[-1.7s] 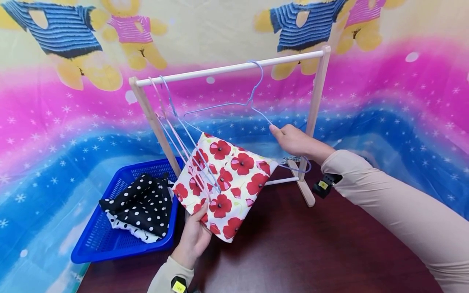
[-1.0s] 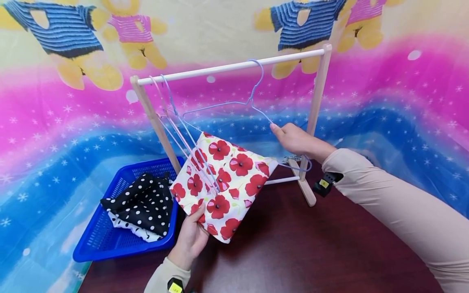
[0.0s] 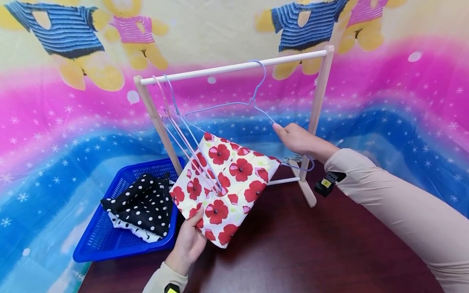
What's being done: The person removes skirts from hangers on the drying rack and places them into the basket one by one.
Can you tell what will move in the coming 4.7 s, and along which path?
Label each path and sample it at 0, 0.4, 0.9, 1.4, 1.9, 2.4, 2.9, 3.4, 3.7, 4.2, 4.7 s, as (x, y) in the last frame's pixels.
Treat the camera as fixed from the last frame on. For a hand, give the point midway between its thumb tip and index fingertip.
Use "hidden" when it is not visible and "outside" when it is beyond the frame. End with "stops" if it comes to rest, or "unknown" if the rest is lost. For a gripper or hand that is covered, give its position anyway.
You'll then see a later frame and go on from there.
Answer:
left hand: (202, 201) (199, 202) (194, 201) (191, 202) (191, 203) (189, 204) (188, 204) stops

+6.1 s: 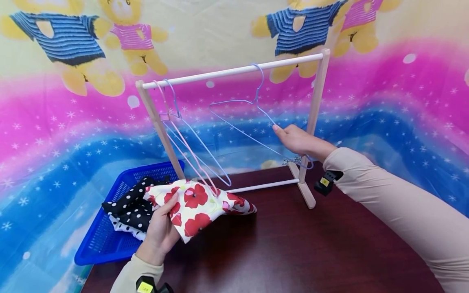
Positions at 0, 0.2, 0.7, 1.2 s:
white skirt with red flowers: (199, 207) (196, 205) (187, 202) (181, 199)
left hand: (180, 189) (177, 188) (169, 185) (159, 183)

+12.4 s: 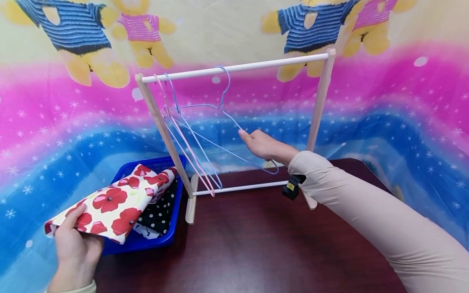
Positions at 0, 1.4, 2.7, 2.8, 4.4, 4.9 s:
white skirt with red flowers: (116, 203) hidden (141, 186) (142, 186) (146, 183) (146, 182)
light blue wire hanger: (222, 125) (218, 126) (212, 127) (211, 127) stops
right hand: (248, 140) (243, 141) (234, 143) (233, 143) (227, 144) (227, 144)

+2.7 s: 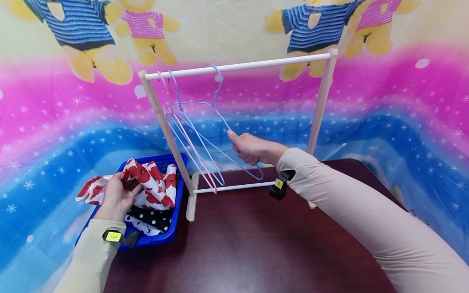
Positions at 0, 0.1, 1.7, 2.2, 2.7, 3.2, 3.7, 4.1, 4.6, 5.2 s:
white skirt with red flowers: (143, 183) (143, 183) (148, 180) (147, 179) (147, 186) (150, 190) stops
light blue wire hanger: (215, 125) (214, 125) (210, 125) (211, 126) (208, 125) (207, 125) (204, 126) (201, 127) (198, 127) (195, 126)
left hand: (129, 171) (129, 171) (147, 168) (158, 175) (162, 187) (164, 192) stops
right hand: (236, 141) (235, 142) (229, 142) (229, 142) (227, 143) (226, 143) (221, 143) (217, 143) (211, 146) (208, 146)

